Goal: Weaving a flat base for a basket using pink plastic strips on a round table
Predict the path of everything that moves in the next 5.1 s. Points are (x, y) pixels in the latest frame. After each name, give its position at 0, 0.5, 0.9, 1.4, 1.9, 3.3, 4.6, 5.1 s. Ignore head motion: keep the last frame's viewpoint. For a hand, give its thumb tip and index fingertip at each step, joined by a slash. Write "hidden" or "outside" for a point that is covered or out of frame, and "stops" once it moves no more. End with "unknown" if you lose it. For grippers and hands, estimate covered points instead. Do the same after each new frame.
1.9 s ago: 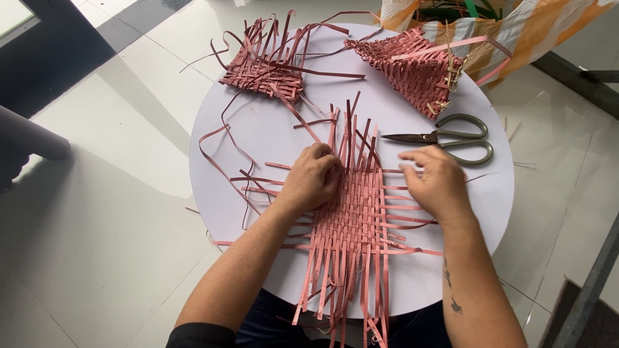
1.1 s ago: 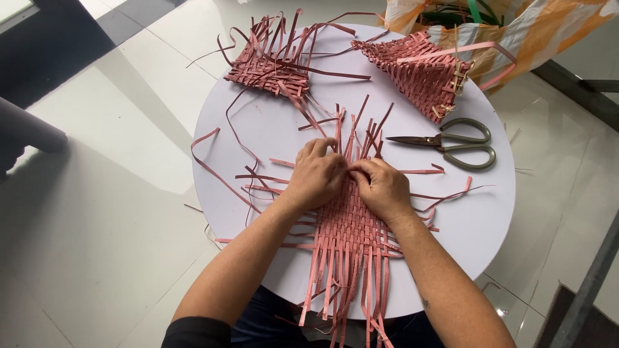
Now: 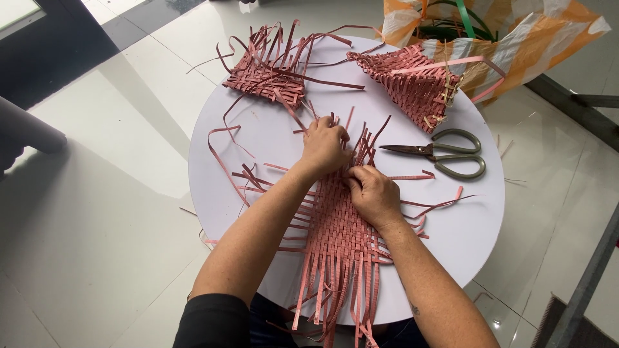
left hand: (349, 151)/(347, 141) (338, 162)/(338, 162) (321, 161)/(321, 160) (322, 175)/(319, 175) (327, 180)/(330, 176) (334, 163)/(338, 160) (337, 186)/(340, 173) (340, 187)/(342, 173)
right hand: (349, 180)/(347, 177) (346, 177)/(346, 176) (346, 177)/(347, 177) (347, 176)/(347, 177) (346, 178)/(347, 178) (348, 181)/(348, 179) (346, 179)/(345, 179) (400, 176)/(398, 176)

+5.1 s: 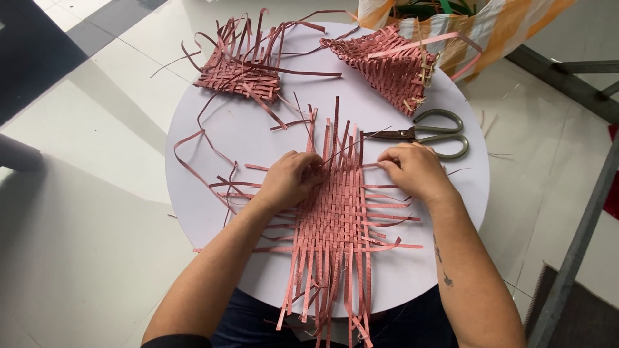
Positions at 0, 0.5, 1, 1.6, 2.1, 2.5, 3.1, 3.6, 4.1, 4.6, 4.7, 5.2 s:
left hand: (322, 179)/(323, 165) (320, 179)/(319, 164) (321, 181)/(319, 152) (324, 181)/(322, 147) (303, 170)/(314, 144) (304, 162)/(310, 157) (301, 149)/(303, 146) (313, 133)/(307, 129) (314, 129)/(310, 130) (318, 139)/(316, 142) (316, 139)/(320, 135) (310, 167)/(318, 174)
right hand: (381, 162)/(380, 163) (369, 171)/(366, 174) (374, 169)/(371, 169) (354, 166)/(349, 156) (319, 171)/(313, 159) (315, 170)/(313, 168) (317, 173)/(315, 171) (319, 172)/(316, 170) (319, 171)/(316, 170) (318, 170)/(319, 170) stops

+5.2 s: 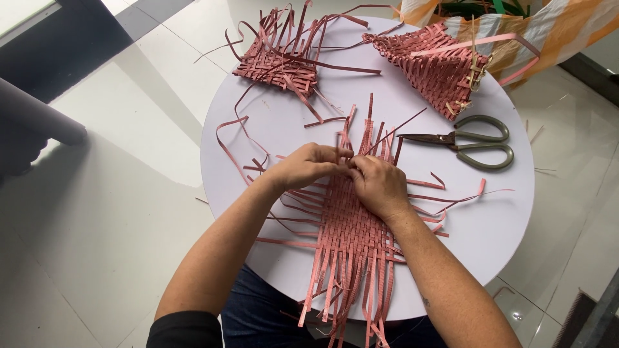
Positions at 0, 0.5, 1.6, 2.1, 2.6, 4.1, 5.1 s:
flat woven pink strip basket base: (354, 214) (356, 213) (356, 212) (356, 214) (355, 213) (362, 219) (366, 220)
left hand: (344, 167)/(351, 174) (326, 184)/(337, 180) (325, 150)/(328, 148) (345, 156)/(335, 156) (335, 159)/(339, 156) (347, 202)/(341, 175) (364, 213)/(346, 192)
right hand: (350, 169)/(353, 169) (349, 169)/(351, 170) (350, 170)/(351, 170) (352, 170)/(351, 170) (349, 169)/(351, 169) (396, 167)/(394, 162) (403, 182)/(400, 183)

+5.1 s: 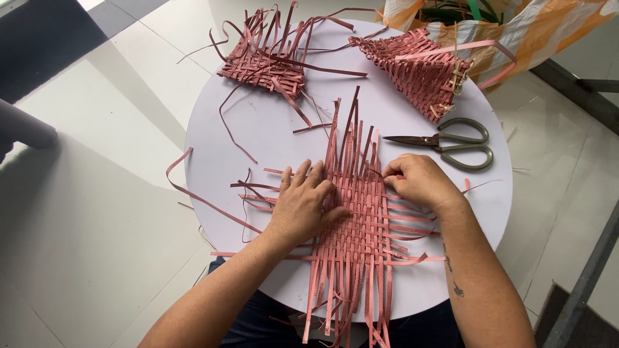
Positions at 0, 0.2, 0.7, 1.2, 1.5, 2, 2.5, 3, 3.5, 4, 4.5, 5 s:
flat woven pink strip basket base: (352, 218) (353, 218) (351, 218) (352, 216) (350, 217) (351, 214) (350, 215) (339, 204) (299, 192) (357, 212) stops
left hand: (350, 212)/(331, 191) (350, 211)/(331, 192) (350, 210)/(333, 183) (349, 210)/(336, 176) (346, 207)/(338, 180) (351, 197)/(348, 175) (356, 197)/(346, 180) (340, 180)/(333, 165) (288, 164)/(275, 157) (353, 189)/(343, 179) (352, 187)/(342, 178) (356, 191)/(344, 178)
right hand: (387, 180)/(384, 181) (401, 183)/(396, 183) (391, 183)/(386, 183) (411, 187)/(407, 167) (373, 193)/(370, 176) (373, 193)/(369, 173) (375, 195)/(368, 170) (360, 181)/(349, 164) (315, 168)/(308, 160) (373, 189)/(372, 172) (374, 186)/(374, 176) (377, 186)/(376, 179)

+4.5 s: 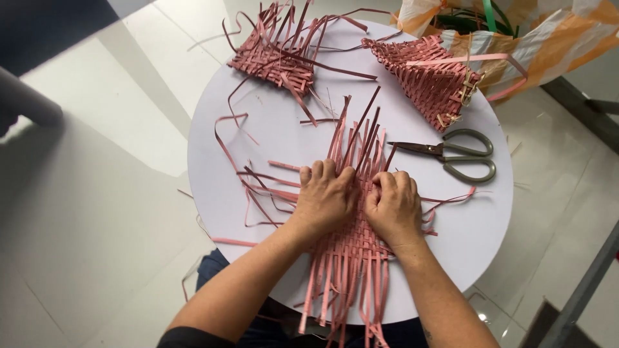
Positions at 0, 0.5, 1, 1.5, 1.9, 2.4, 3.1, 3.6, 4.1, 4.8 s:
left hand: (355, 193)/(346, 183) (359, 197)/(348, 183) (357, 195)/(347, 179) (347, 195)/(345, 178) (341, 191)/(343, 164) (337, 193)/(338, 168) (342, 196)/(333, 178) (337, 195)/(337, 175) (348, 197)/(352, 183) (351, 193)/(353, 177)
right hand: (376, 193)/(378, 184) (380, 193)/(380, 187) (384, 195)/(379, 188) (390, 203)/(385, 189) (356, 194)/(362, 178) (349, 193)/(357, 178) (348, 196)/(350, 176) (371, 194)/(374, 177) (363, 200)/(376, 180) (364, 198)/(372, 179)

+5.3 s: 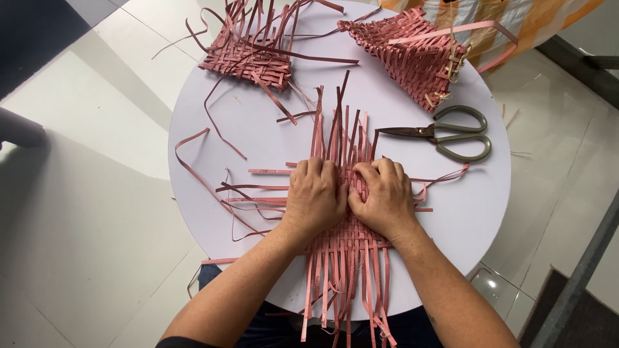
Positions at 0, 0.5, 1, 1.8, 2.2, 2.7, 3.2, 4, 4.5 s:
left hand: (344, 187)/(331, 176) (344, 191)/(326, 178) (339, 193)/(333, 184) (317, 252)/(325, 245) (318, 250)/(327, 245) (316, 246)/(324, 246) (332, 251)/(333, 244) (336, 251)/(338, 247) (341, 259)/(342, 247)
right hand: (354, 192)/(358, 172) (353, 194)/(356, 174) (363, 230)/(359, 213) (342, 254)/(341, 246) (339, 253)/(336, 244) (340, 250)/(335, 243) (368, 253)/(364, 239) (371, 251)/(364, 244) (366, 241)/(357, 230)

